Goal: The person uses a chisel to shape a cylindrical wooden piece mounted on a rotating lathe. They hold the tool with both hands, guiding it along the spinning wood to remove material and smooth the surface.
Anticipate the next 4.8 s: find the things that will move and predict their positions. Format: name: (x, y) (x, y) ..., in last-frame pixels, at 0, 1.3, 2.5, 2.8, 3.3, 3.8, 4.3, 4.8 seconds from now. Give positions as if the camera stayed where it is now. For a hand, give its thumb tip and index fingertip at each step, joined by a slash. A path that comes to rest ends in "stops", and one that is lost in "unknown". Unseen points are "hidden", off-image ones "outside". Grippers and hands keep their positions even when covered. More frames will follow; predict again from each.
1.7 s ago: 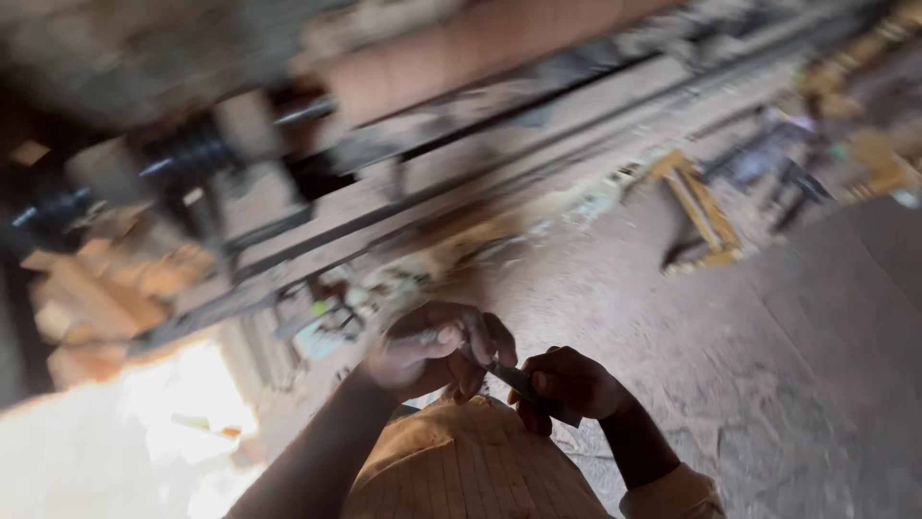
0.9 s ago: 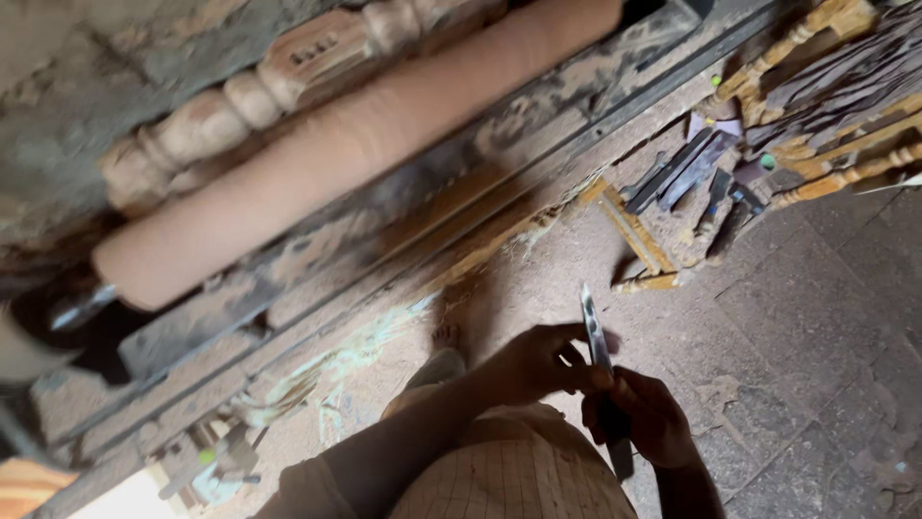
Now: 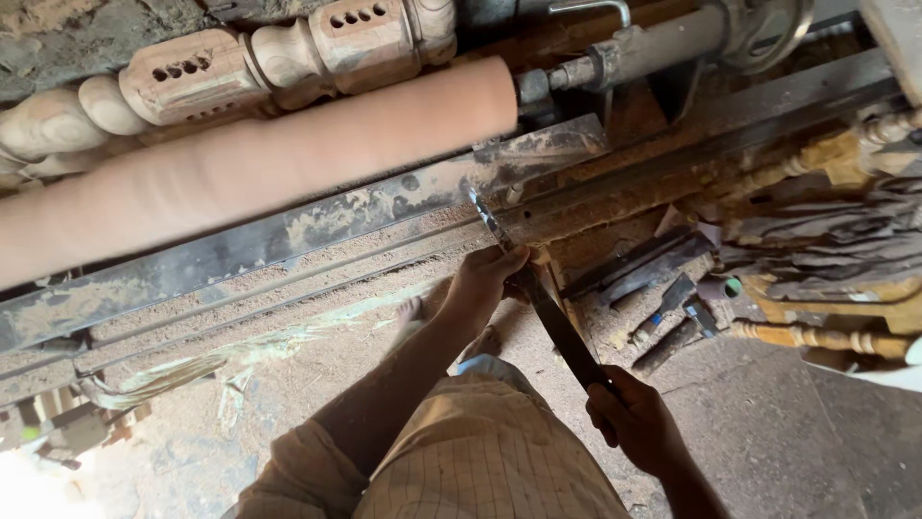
long flat metal chisel: (547, 310) (512, 274) (543, 264) (543, 256) (534, 267) (536, 262) (534, 257) (522, 271)
left hand: (520, 250)/(533, 257) (464, 188)/(477, 203) (507, 175)/(519, 189) (514, 168)/(524, 183) (486, 182)/(500, 197) (477, 187)/(493, 201) (463, 190)/(487, 199) (480, 183)/(496, 205)
right hand: (591, 385)/(580, 379) (538, 357)/(551, 304) (552, 339)/(574, 295) (546, 336)/(570, 289) (553, 337)/(573, 300) (573, 335)/(584, 293) (578, 325)/(584, 287) (535, 345)/(553, 305)

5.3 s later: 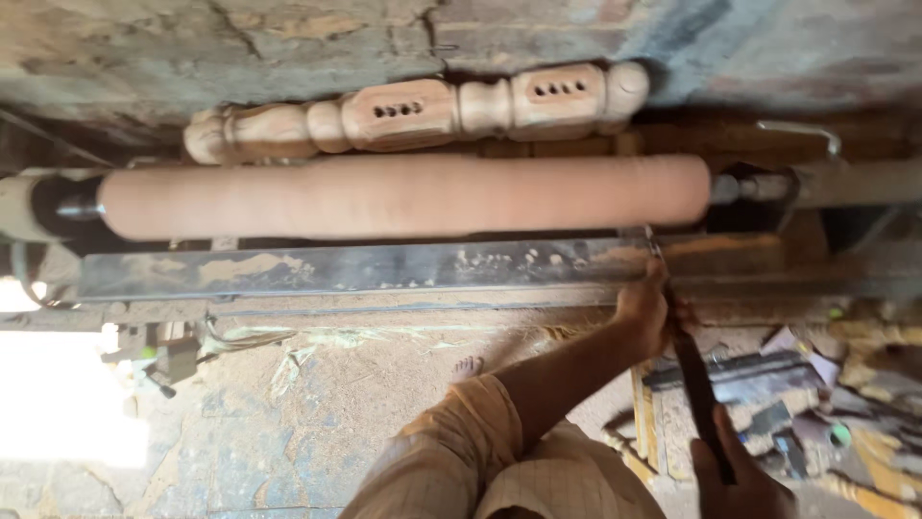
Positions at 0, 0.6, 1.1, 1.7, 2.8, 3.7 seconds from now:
long flat metal chisel: (689, 360) (681, 359) (622, 352) outside outside outside
carved wooden leg with drilled holes: (403, 115) (403, 115) (403, 115) (409, 103) (435, 136) (435, 129)
left hand: (652, 259)/(668, 287) (652, 256)/(667, 276) (612, 305)/(609, 322) outside outside outside
right hand: (694, 450)/(722, 411) (689, 442)/(714, 408) (784, 402)/(793, 370) (619, 85)/(610, 68) (625, 159)/(601, 116) (571, 155)/(544, 109)

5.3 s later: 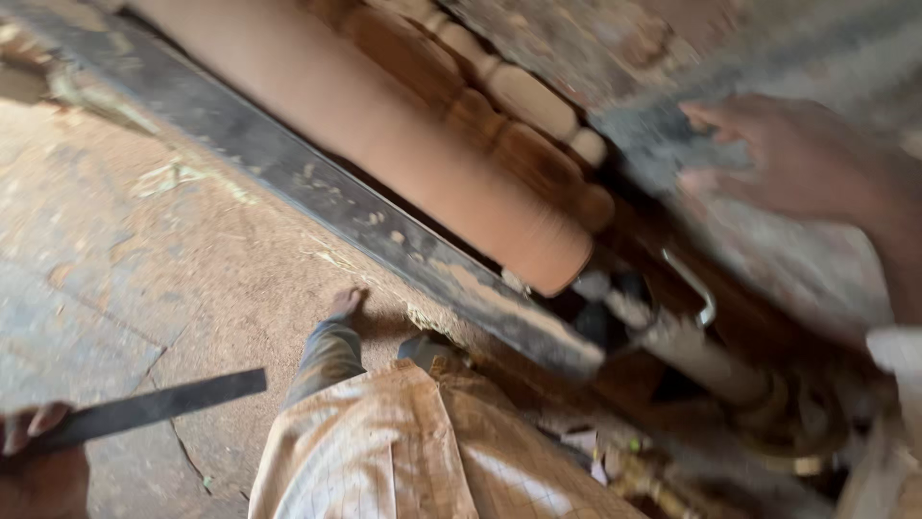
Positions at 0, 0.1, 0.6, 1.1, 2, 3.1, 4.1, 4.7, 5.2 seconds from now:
long flat metal chisel: (72, 427) (83, 377) (398, 346) (455, 418) (431, 391) (481, 409) (456, 392) (467, 404) (457, 380)
left hand: outside outside/(13, 400) (402, 288)/(406, 311) (478, 325)/(494, 359) (491, 297)/(484, 319) (493, 300)/(503, 326) (512, 310)/(516, 325) (503, 304)/(506, 326) (517, 303)/(514, 324)
right hand: (696, 188)/(715, 107) (726, 277)/(744, 199) (420, 463)/(451, 424) (405, 511)/(457, 474) (357, 451)/(417, 440) (441, 502)/(487, 471) (385, 452)/(436, 451) (409, 480)/(460, 464) (374, 433)/(426, 436)

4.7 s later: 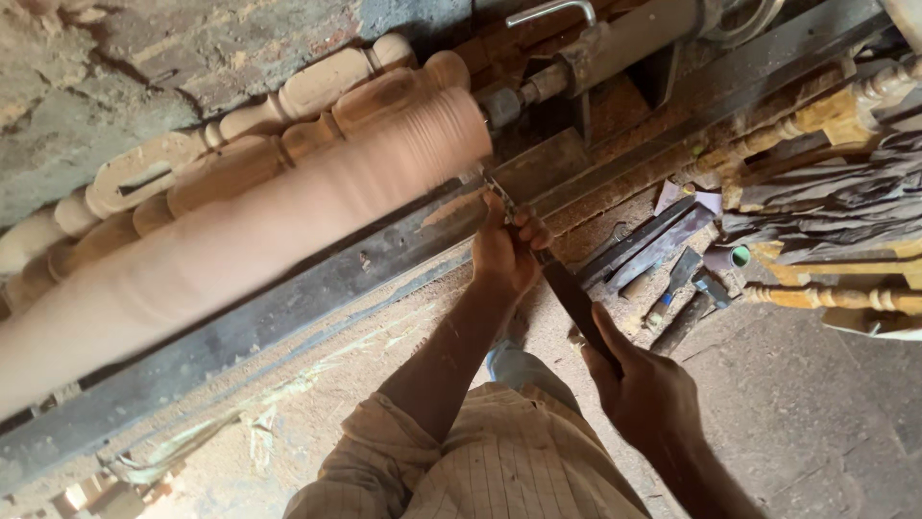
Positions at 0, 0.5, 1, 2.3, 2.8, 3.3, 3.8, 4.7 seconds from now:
long flat metal chisel: (553, 271) (529, 270) (556, 267) (569, 256) (555, 236) (542, 280) (526, 279) (545, 267)
left hand: (486, 196)/(507, 203) (494, 184)/(510, 196) (493, 189)/(511, 195) (480, 200)/(509, 205) (461, 209)/(500, 202) (473, 202)/(498, 212) (489, 194)/(505, 211) (461, 207)/(497, 217)
right hand: (587, 351)/(599, 302) (532, 362)/(560, 320) (584, 353)/(598, 303) (621, 327)/(625, 272) (626, 291)/(612, 237) (572, 357)/(583, 299) (533, 372)/(560, 325) (596, 342)/(595, 287)

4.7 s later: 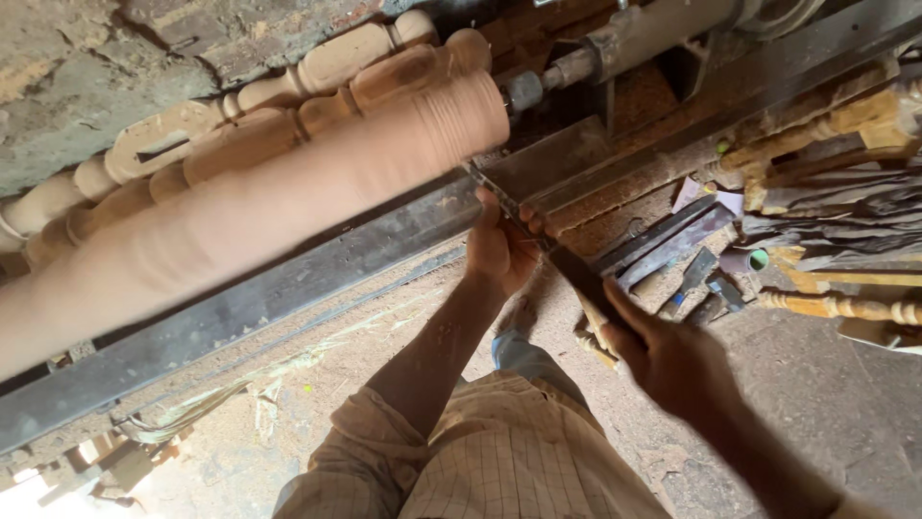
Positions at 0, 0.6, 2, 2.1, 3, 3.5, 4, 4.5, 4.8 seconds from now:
long flat metal chisel: (559, 257) (527, 271) (541, 263) (550, 268) (535, 267) (547, 265) (570, 256) (566, 236) (564, 224)
left hand: (477, 191)/(513, 203) (496, 180)/(516, 197) (514, 180)/(525, 191) (512, 183)/(525, 193) (512, 178)/(524, 193) (517, 178)/(529, 183) (510, 186)/(527, 195) (480, 192)/(516, 199) (477, 195)/(513, 189)
right hand: (606, 334)/(608, 280) (522, 364)/(554, 321) (542, 353)/(574, 312) (554, 352)/(583, 308) (528, 354)/(562, 316) (538, 354)/(569, 305) (605, 341)/(618, 284) (625, 307)/(621, 245) (631, 288)/(619, 231)

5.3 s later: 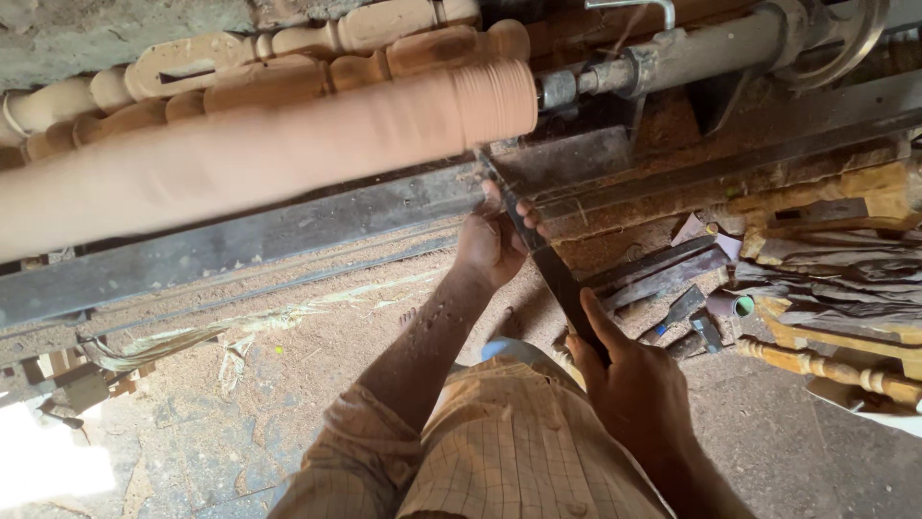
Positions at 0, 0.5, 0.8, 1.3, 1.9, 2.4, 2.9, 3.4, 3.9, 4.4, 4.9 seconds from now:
long flat metal chisel: (545, 257) (542, 258) (534, 264) (541, 269) (529, 270) (566, 266) (575, 247) (538, 269) (556, 267) (592, 252) (556, 272)
left hand: (491, 180)/(515, 188) (489, 181)/(519, 191) (493, 182)/(518, 183) (494, 180)/(515, 190) (512, 172)/(530, 196) (519, 179)/(538, 197) (504, 181)/(535, 190) (513, 186)/(527, 200) (536, 193)/(550, 205) (523, 194)/(547, 195) (510, 200)/(531, 212)
right hand: (573, 342)/(589, 287) (574, 342)/(586, 289) (543, 353)/(567, 302) (554, 353)/(579, 302) (511, 348)/(550, 308) (577, 350)/(600, 302) (613, 319)/(617, 272) (529, 350)/(563, 317) (547, 356)/(578, 318) (634, 326)/(633, 275) (572, 357)/(594, 312)

